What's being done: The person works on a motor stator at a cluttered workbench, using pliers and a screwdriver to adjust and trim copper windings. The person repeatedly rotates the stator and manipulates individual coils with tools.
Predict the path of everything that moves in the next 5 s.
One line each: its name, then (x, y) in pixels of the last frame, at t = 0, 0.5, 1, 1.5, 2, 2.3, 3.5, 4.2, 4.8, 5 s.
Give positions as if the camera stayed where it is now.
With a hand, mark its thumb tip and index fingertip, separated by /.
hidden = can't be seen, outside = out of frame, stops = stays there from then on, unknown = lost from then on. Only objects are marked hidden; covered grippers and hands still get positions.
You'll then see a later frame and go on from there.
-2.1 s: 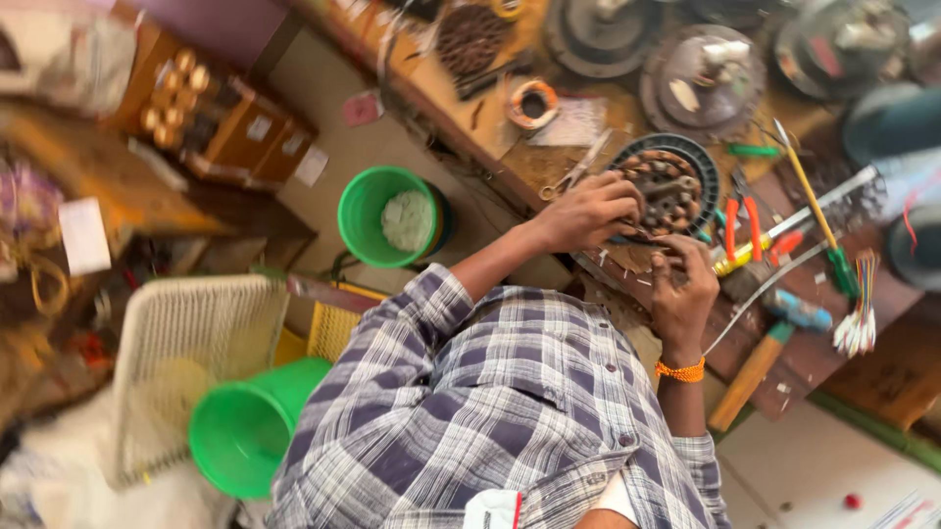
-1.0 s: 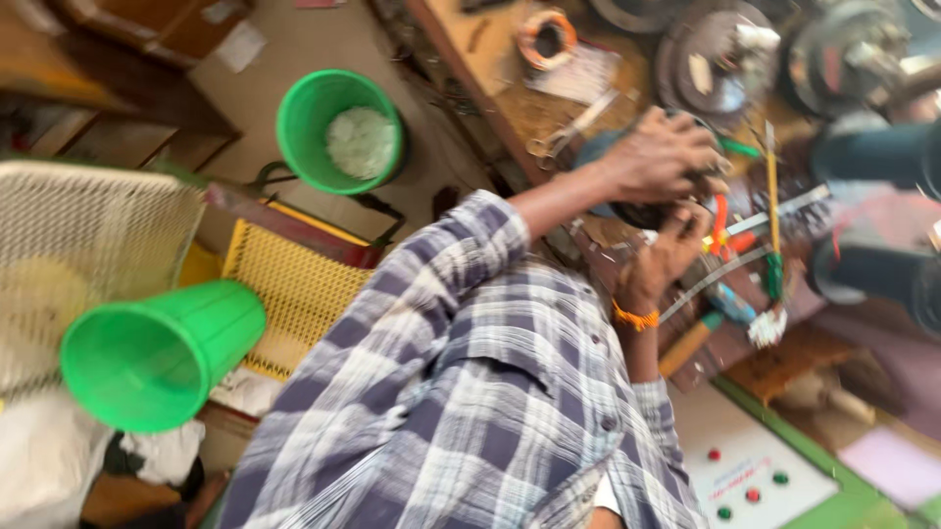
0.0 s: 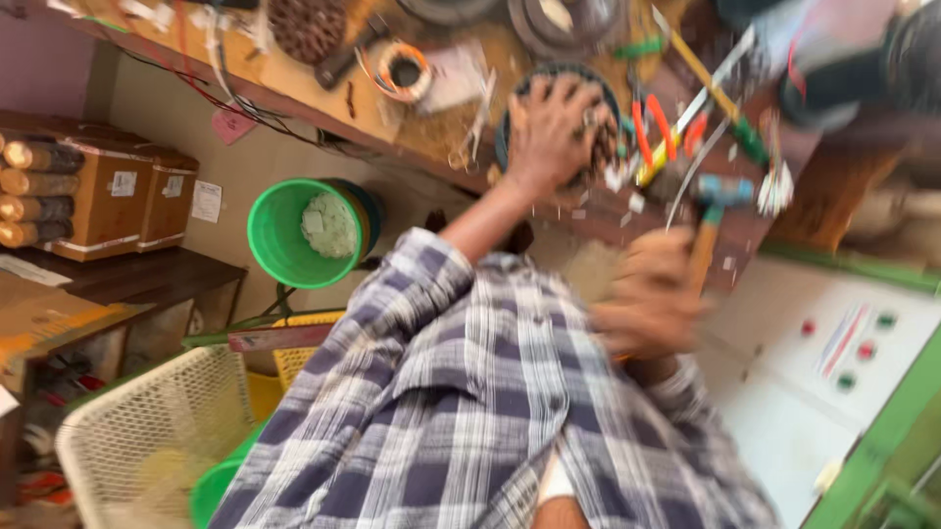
copper-wound motor stator: (585, 138) (564, 140) (587, 153) (638, 170) (594, 115) (547, 128) (558, 128) (568, 138) (569, 129) (569, 129)
orange-handled cutting pliers: (648, 118) (648, 118) (648, 118) (648, 118) (648, 118) (648, 118) (648, 118) (652, 107) (710, 154) (690, 176)
left hand: (602, 125)/(595, 97) (566, 156)/(566, 124) (556, 107)/(584, 123) (495, 133)/(534, 98) (415, 176)/(461, 183) (420, 161)/(456, 172) (567, 185)/(566, 83) (532, 185)/(615, 109) (614, 238)/(629, 205) (629, 211)/(651, 205)
right hand: (709, 256)/(706, 233) (665, 223)/(689, 201) (615, 200)/(664, 126) (662, 229)/(670, 124) (562, 173)/(595, 71) (540, 166)/(553, 106) (666, 264)/(662, 255) (642, 124)/(657, 100) (715, 159)/(698, 156) (686, 197)/(673, 187)

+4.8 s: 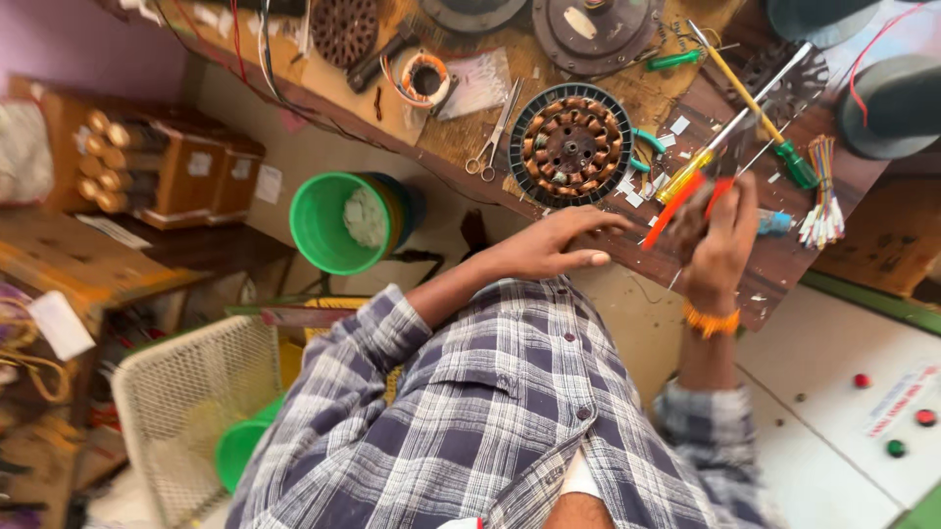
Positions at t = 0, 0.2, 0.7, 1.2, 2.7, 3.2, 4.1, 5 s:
copper-wound motor stator: (572, 145) (572, 145) (572, 145) (572, 145) (580, 147) (580, 137) (582, 136) (589, 133)
orange-handled cutting pliers: (703, 185) (662, 210) (583, 248) (614, 258) (590, 213) (588, 222) (604, 249) (626, 241)
left hand: (605, 261)/(627, 228) (622, 235)/(650, 230) (581, 248)/(577, 263) (616, 263)/(633, 203) (602, 87)/(591, 78) (609, 80)/(598, 58) (590, 277)/(573, 288) unknown
right hand: (726, 187)/(710, 182) (681, 227)/(672, 214) (644, 286)/(645, 269) (642, 281)/(647, 257) (603, 212)/(612, 196) (620, 225)/(613, 198) (606, 236)/(567, 245) (636, 249)/(621, 260)

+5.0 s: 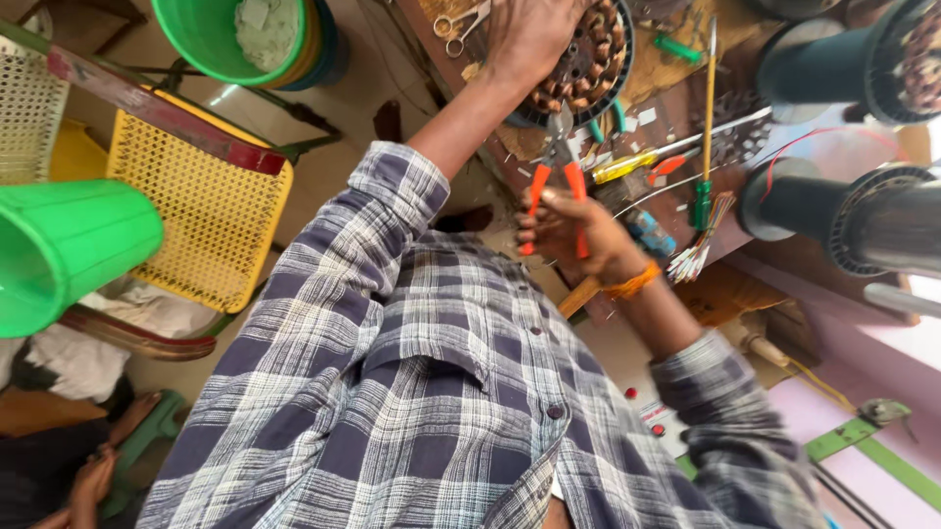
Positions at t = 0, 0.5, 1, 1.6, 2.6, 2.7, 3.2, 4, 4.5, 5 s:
copper-wound motor stator: (570, 54) (571, 58) (567, 57) (566, 65) (575, 62) (578, 60) (578, 48) (573, 56) (556, 37) (556, 37)
orange-handled cutting pliers: (557, 170) (537, 160) (539, 166) (533, 161) (540, 163) (540, 162) (536, 162) (600, 199) (619, 171) (561, 144)
right hand: (548, 197)/(528, 202) (567, 169)/(580, 143) (551, 185)/(557, 149) (543, 180)/(552, 148) (532, 187)/(510, 177) (526, 186)/(507, 174) (513, 177)/(511, 180) (586, 196)/(556, 206) (658, 185)/(648, 175) (570, 153)/(562, 139)

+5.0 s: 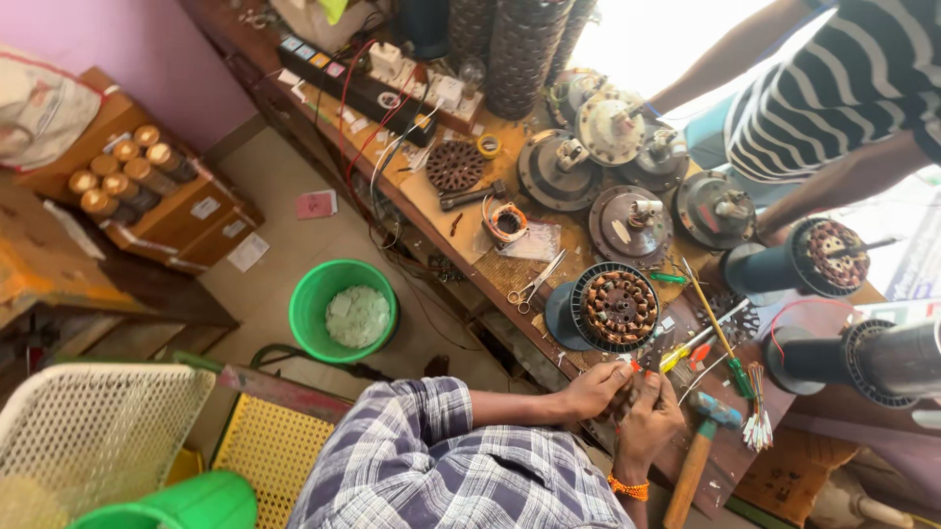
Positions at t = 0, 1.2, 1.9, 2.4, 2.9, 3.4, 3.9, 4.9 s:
orange-handled cutting pliers: (641, 369) (685, 389) (683, 406) (686, 411) (689, 406) (688, 395) (661, 396) (613, 390)
left hand: (629, 365)/(628, 386) (659, 374)/(654, 388) (668, 396)/(664, 397) (669, 403)/(667, 401) (670, 397)/(667, 397) (660, 390)/(659, 385) (625, 365)/(624, 355) (593, 356)/(602, 342)
right hand: (657, 375)/(645, 366) (690, 414)/(682, 395) (681, 421)/(660, 398) (677, 427)/(659, 407) (685, 423)/(663, 404) (695, 423)/(696, 399) (697, 428)/(689, 405) (644, 412)/(627, 393)

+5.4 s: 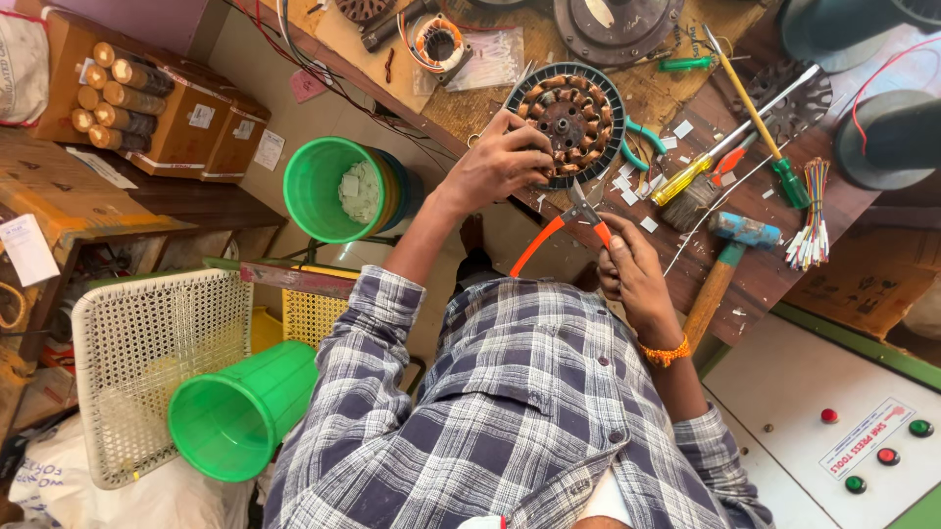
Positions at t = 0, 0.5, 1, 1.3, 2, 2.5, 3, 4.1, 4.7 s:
copper-wound motor stator: (568, 123) (565, 123) (574, 118) (576, 126) (588, 136) (594, 122) (588, 137) (578, 128) (567, 120)
orange-handled cutting pliers: (576, 219) (574, 217) (586, 202) (580, 207) (580, 208) (606, 202) (594, 216) (566, 200) (569, 195)
left hand: (543, 183)/(547, 164) (531, 130)/(528, 127) (577, 38)/(590, 56) (615, 57)/(601, 57) (617, 50)/(602, 55) (633, 39)/(605, 49) (630, 59)/(601, 64) (637, 68)/(607, 66) (505, 218)/(502, 215)
right hand: (611, 239)/(596, 220) (608, 239)/(595, 219) (624, 221)/(609, 201) (618, 220)/(600, 210) (595, 209)/(595, 208) (639, 216)/(637, 183) (626, 232)/(615, 205) (591, 217)/(585, 185) (608, 214)/(579, 203)

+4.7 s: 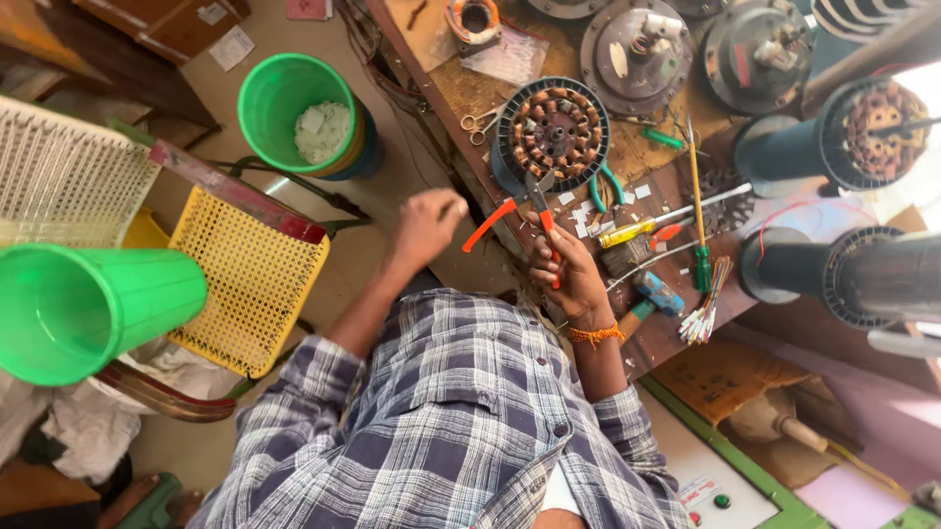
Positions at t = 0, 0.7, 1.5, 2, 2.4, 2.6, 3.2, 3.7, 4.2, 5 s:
copper-wound motor stator: (557, 132) (557, 132) (559, 143) (560, 148) (555, 145) (554, 139) (555, 138) (555, 138) (549, 142) (544, 163)
orange-handled cutting pliers: (528, 204) (520, 208) (520, 215) (528, 217) (537, 227) (536, 227) (610, 265) (588, 255) (535, 223) (524, 225)
left hand: (465, 201)/(462, 198) (497, 283)/(472, 247) (591, 67)/(575, 84) (587, 75)/(562, 90) (585, 70)/(565, 77) (585, 66)/(571, 68) (568, 233)/(568, 231) (555, 244)/(543, 279) (541, 114)/(532, 111) (590, 97)/(575, 100)
right hand: (556, 234)/(533, 216) (522, 235)/(506, 214) (517, 236)/(489, 233) (514, 241)/(495, 240) (525, 250)/(526, 257) (525, 246)/(529, 240) (589, 269)/(568, 257) (596, 271)/(608, 249) (555, 247)/(553, 234) (543, 241)/(536, 249)

